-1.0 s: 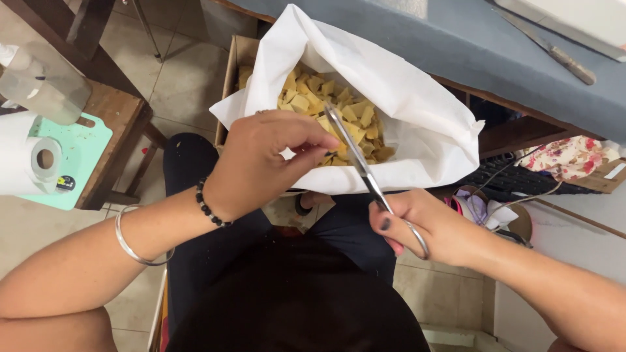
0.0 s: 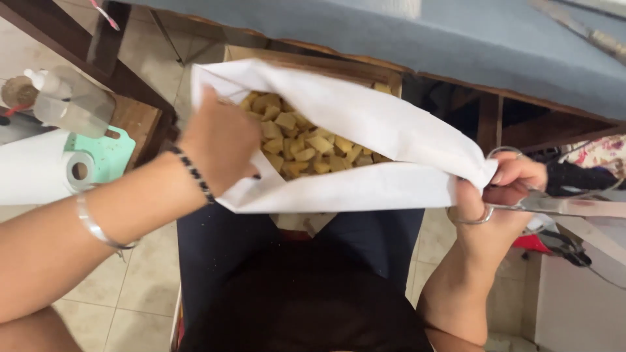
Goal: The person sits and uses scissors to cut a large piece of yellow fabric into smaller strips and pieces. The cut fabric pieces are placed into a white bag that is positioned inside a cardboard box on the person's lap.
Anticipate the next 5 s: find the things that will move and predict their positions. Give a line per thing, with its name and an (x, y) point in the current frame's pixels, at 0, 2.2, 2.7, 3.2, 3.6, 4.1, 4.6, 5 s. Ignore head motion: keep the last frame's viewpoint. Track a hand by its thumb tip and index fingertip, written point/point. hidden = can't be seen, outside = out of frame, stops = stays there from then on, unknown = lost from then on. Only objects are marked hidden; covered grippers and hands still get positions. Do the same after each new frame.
metal scissors: (548, 205) hidden hidden (528, 200) (618, 180) (358, 208) (336, 199) (377, 195)
white fabric bag: (337, 142) (313, 114) stops
large yellow foam fabric sheet: hidden outside outside outside outside (226, 164) (225, 194) (233, 183)

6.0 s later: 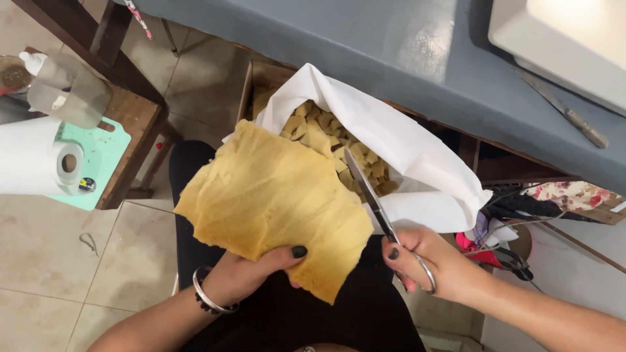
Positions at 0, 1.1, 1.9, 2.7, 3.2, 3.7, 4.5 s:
metal scissors: (380, 213) (415, 211) (374, 218) (386, 237) (373, 216) (411, 222) (375, 219)
large yellow foam fabric sheet: (276, 207) (276, 209) (292, 243) (273, 182) (294, 207) (274, 180) (277, 226)
left hand: (302, 250)/(296, 285) (277, 269)/(297, 225) (274, 260)/(303, 243) (232, 206)/(262, 165) (271, 220)/(293, 174) (239, 180)/(261, 161) (336, 191)/(288, 182)
right hand: (389, 246)/(404, 275) (431, 252)/(426, 262) (375, 257)/(387, 267) (393, 286)/(399, 272) (381, 257)/(390, 282) (419, 277)/(426, 267) (378, 255)/(378, 268)

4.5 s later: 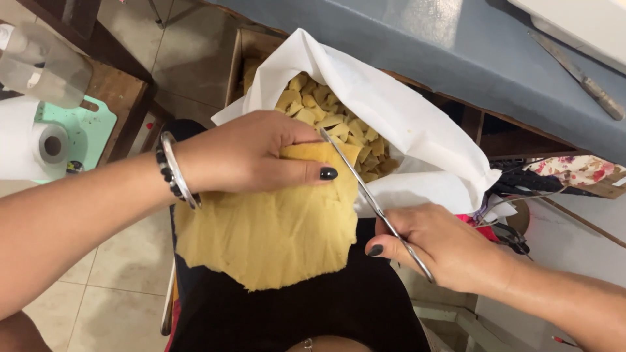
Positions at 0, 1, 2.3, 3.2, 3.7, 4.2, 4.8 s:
metal scissors: (375, 203) (368, 209) (392, 195) (383, 198) (379, 199) (403, 203) (381, 207)
large yellow foam fabric sheet: (271, 213) (279, 204) (281, 201) (281, 196) (286, 207) (281, 196) (291, 201)
left hand: (332, 176)/(279, 167) (312, 181)/(295, 184) (326, 174)/(295, 174) (314, 158)/(268, 160) (337, 177)/(286, 162) (317, 173)/(312, 175) (324, 168)/(309, 179)
right hand: (378, 242)/(378, 253) (368, 248)/(385, 256) (394, 229)/(406, 247) (384, 230)/(393, 254) (368, 250)/(411, 229) (404, 239)/(416, 244) (380, 246)/(405, 258)

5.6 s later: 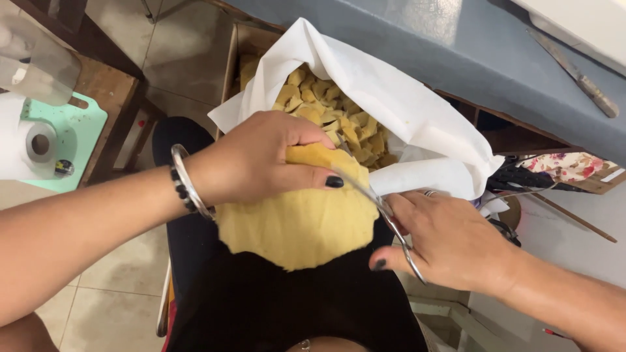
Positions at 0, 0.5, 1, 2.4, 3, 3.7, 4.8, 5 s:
metal scissors: (383, 208) (390, 190) (387, 204) (379, 192) (372, 207) (423, 184) (485, 154) (458, 133)
large yellow foam fabric sheet: (296, 203) (294, 195) (301, 194) (292, 190) (300, 194) (291, 178) (313, 106) (301, 147)
left hand: (335, 178)/(303, 179) (327, 158)/(326, 143) (313, 175)/(321, 148) (322, 164)/(277, 158) (304, 176)/(296, 134) (290, 158)/(314, 117) (225, 181)/(203, 92) (232, 219)/(64, 42)
right hand: (370, 264)/(403, 226) (388, 223)/(423, 243) (379, 252)/(403, 229) (376, 228)/(378, 242) (368, 262)/(394, 221) (454, 219)/(426, 241) (399, 180)/(396, 146) (377, 189)/(394, 182)

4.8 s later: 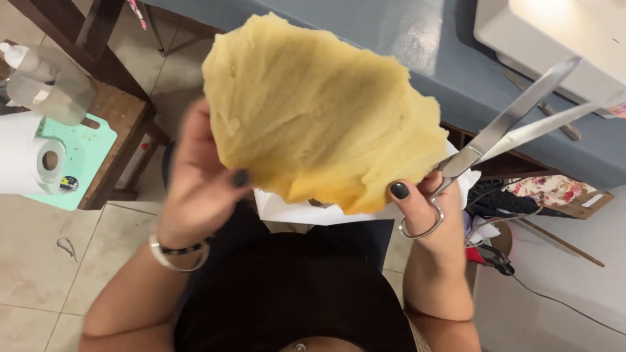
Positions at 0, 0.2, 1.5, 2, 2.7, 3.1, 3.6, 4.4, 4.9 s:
metal scissors: (465, 158) (441, 139) (360, 208) (387, 200) (379, 205) (384, 197) (380, 213) (389, 199) (376, 209)
large yellow foam fabric sheet: (321, 115) (309, 152) (275, 219) (270, 207) (301, 230) (291, 211) (300, 207) (292, 202) (293, 214)
left hand: (247, 173)/(232, 101) (253, 203)/(148, 52) (319, 191)/(291, 184) (301, 192)/(310, 164) (340, 186)/(334, 182) (326, 186)/(323, 160) (328, 188)/(331, 163) (307, 191)/(308, 158) (337, 206)/(284, 172)
right hand: (394, 182)/(390, 155) (375, 187)/(389, 183) (362, 243)/(384, 266) (390, 237)/(409, 256) (375, 249)/(403, 227) (387, 235)/(407, 248) (376, 266)/(394, 235) (389, 230)/(404, 248) (368, 266)/(402, 220)

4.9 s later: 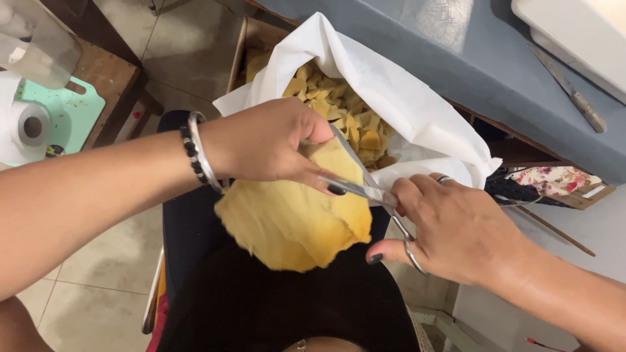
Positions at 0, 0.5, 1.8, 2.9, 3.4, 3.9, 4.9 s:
metal scissors: (381, 198) (388, 192) (394, 212) (380, 208) (511, 183) (512, 210) (537, 220)
large yellow foam fabric sheet: (295, 203) (277, 195) (285, 190) (295, 210) (327, 99) (571, 158) (556, 188)
small yellow foam scrap: hidden hidden (371, 73) (371, 73) (371, 73) (371, 73) (379, 125)
left hand: (343, 196)/(287, 157) (320, 172)/(291, 168) (327, 178)/(267, 138) (327, 176)/(317, 179) (345, 62)/(351, 44) (542, 169)/(598, 108) (343, 120)/(354, 129)
right hand: (370, 256)/(408, 209) (385, 225)/(381, 237) (388, 257)/(405, 236) (371, 246)/(396, 240) (538, 270)/(484, 243) (532, 186)/(542, 171) (575, 226)/(540, 223)

